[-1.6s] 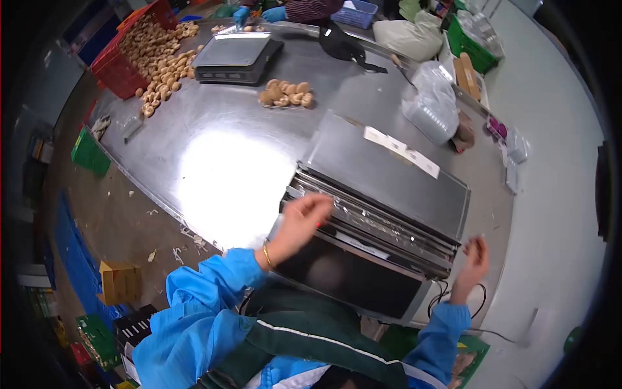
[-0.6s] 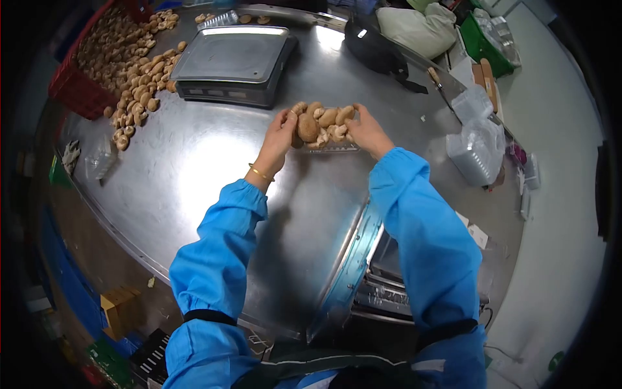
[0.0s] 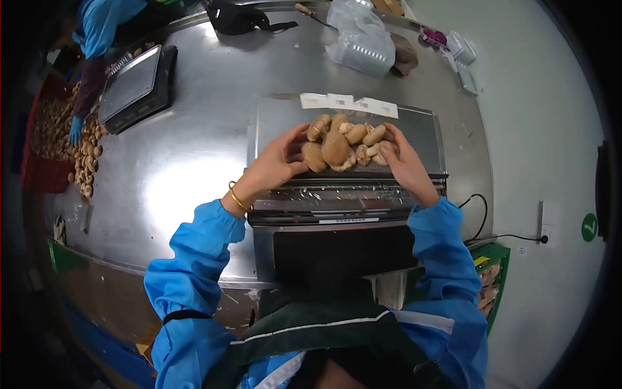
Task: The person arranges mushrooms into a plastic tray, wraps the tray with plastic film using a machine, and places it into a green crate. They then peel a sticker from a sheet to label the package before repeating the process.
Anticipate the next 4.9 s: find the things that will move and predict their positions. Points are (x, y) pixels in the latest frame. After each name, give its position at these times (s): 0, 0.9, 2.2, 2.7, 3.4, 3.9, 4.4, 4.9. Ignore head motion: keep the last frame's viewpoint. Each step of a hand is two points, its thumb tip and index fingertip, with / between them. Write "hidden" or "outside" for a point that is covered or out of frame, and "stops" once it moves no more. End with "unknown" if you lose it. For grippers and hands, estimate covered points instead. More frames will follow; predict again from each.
clear tray of mushrooms: (348, 144) (360, 149) (352, 271) (342, 292) (432, 323) (479, 344) (462, 338) hidden
clear plastic wrapping film: (340, 197) (347, 209) (353, 185) stops
left hand: (310, 167)/(312, 127) (279, 241)/(290, 231) (305, 252)/(312, 268) (301, 287)/(305, 291) (396, 309)/(401, 296) (449, 323)/(455, 313) (444, 310)/(443, 302) unknown
right hand: (382, 146)/(383, 125) (437, 203)/(429, 199) (382, 259)/(375, 262) (372, 283)/(368, 279) (444, 296)/(425, 290) (478, 351)/(478, 351) (461, 354)/(463, 353) unknown

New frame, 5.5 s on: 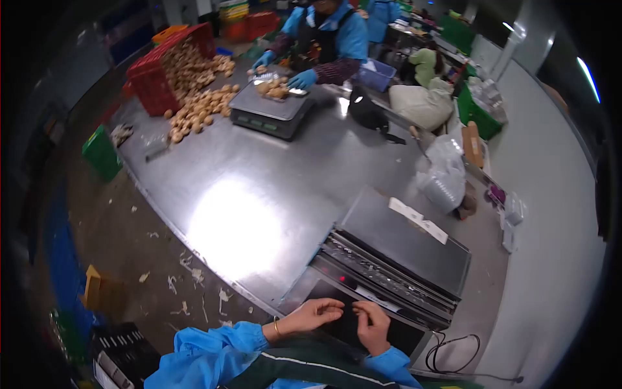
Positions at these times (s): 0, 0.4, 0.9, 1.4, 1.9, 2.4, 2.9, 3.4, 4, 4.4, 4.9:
brown mushroom with stem: hidden hidden hidden hidden hidden hidden (198, 128) (201, 126) (198, 146) stops
left hand: (339, 315)/(343, 306) (283, 269)/(288, 265) (289, 298)/(292, 294) (256, 284)/(262, 283) (190, 202)/(193, 204) (199, 184)/(199, 179) (194, 137)/(181, 128) (205, 127)/(201, 119) (219, 124)/(218, 118) (205, 151)/(206, 146) (210, 172)/(212, 166)
right hand: (365, 310)/(360, 305) (315, 299)/(311, 294) (312, 296)/(308, 292) (313, 296)/(309, 291) (313, 282)/(316, 278) (313, 280)/(319, 278) (315, 281)/(321, 280) (270, 252)/(284, 242) (250, 225)/(259, 213) (248, 221)/(257, 211) (249, 226)/(258, 215)

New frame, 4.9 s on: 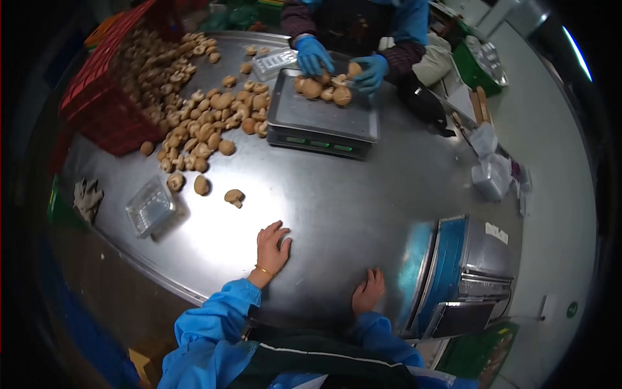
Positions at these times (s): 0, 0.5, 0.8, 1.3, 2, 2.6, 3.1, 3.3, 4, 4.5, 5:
clear tray of mushrooms: (324, 88) (324, 88) (324, 88) (324, 88) (324, 88) (395, 185) (413, 220) (458, 254) (493, 259) stops
clear plastic wrapping film: (482, 285) (482, 285) (482, 285) (482, 285) (482, 285) (482, 285) (482, 285) (482, 285) (482, 285) (478, 281) (510, 293)
left hand: (288, 241)/(287, 232) (257, 233)/(238, 216) (246, 219)/(222, 203) (248, 216)/(224, 203) (316, 225)/(312, 210) (382, 194)/(362, 178) (397, 227)/(385, 196) (444, 263)/(440, 228) (487, 276)/(484, 258) (470, 285)/(466, 278) (504, 309)/(500, 303)
right hand: (366, 286)/(371, 271) (364, 284)/(369, 273) (365, 284)/(369, 272) (365, 284)/(370, 273) (394, 272)/(400, 263) (419, 180)/(418, 179) (436, 217)/(436, 213) (472, 251)/(470, 247) (510, 266)/(507, 262) (498, 284)/(497, 282) (536, 289)/(536, 285)

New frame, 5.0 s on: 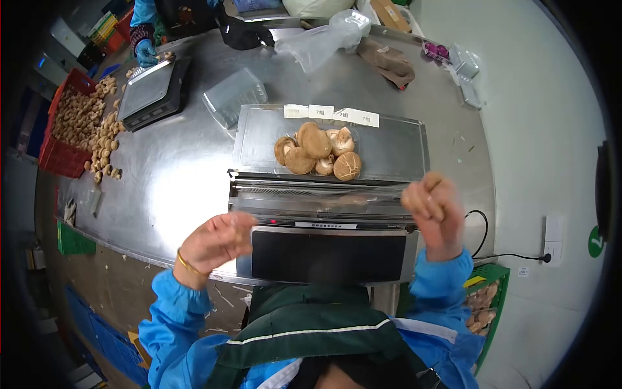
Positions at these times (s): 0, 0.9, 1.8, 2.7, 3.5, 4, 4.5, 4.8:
clear tray of mushrooms: (317, 151) (317, 151) (315, 241) (308, 282) (321, 320) (450, 316) (456, 325) hidden
clear plastic wrapping film: (326, 202) (318, 102) (320, 207) (332, 200) stops
left hand: (234, 225)/(255, 216) (248, 79)/(261, 83) (272, 210)/(288, 224) (248, 260)/(261, 272) (292, 305)/(300, 295) (398, 333)/(413, 316) (373, 316)/(382, 303) (302, 226)/(306, 218)
right hand: (426, 189)/(415, 176) (377, 101)/(374, 99) (360, 220)/(351, 231) (388, 263)/(380, 268) (320, 331)/(323, 313) (455, 332)/(455, 322) (445, 321)/(451, 314) (478, 303)/(487, 300)

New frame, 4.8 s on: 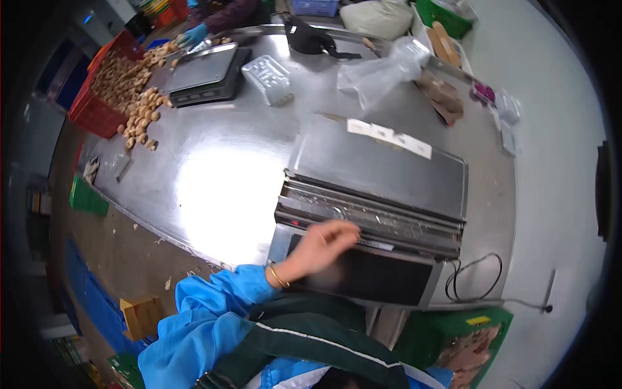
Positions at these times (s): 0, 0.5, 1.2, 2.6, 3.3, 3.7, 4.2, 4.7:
clear plastic tray: (267, 76) (260, 69) (261, 70) (322, 274) (288, 333) (183, 329) (129, 304) (133, 201)
left hand: (352, 239)/(356, 231) (272, 82)/(271, 81) (273, 86)/(272, 86) (285, 247)/(287, 236) (286, 320)/(287, 313) (195, 315)/(197, 309) (156, 312)/(157, 308) (128, 251)/(131, 247)
right hand: (482, 339)/(490, 338) (448, 250)/(458, 239) (437, 263)/(448, 251) (367, 252)/(367, 255) (317, 294)/(318, 297) (221, 305)/(223, 299) (158, 288)/(162, 291) (156, 193)/(160, 198)

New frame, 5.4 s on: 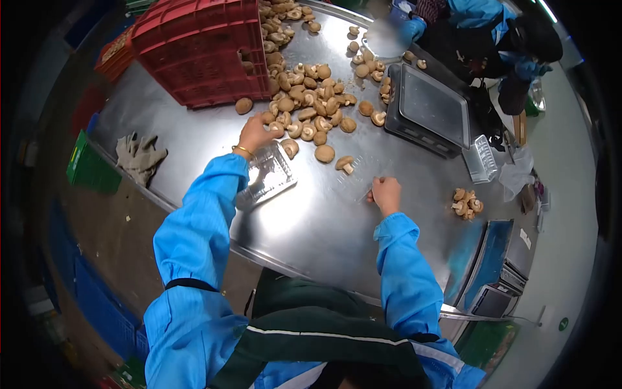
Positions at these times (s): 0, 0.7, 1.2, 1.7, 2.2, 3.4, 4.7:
clear plastic tray: (358, 180) (335, 144) (371, 190) (373, 193) (373, 191) (379, 197) (383, 199)
handful of brown mushrooms: (296, 124) (328, 138) (372, 185) (374, 189) (371, 188) (379, 196) (385, 197)
left hand: (284, 135)/(264, 113) (328, 143)/(329, 113) (364, 201)/(350, 164) (354, 210)/(345, 172) (360, 208)/(351, 168) (367, 215)/(383, 178) (365, 197)/(354, 181)
right hand: (376, 178)/(374, 185) (341, 145)/(338, 146) (371, 203)/(367, 202) (405, 189)/(408, 182) (401, 190)/(403, 184) (389, 193)/(391, 185) (400, 240)/(399, 235)

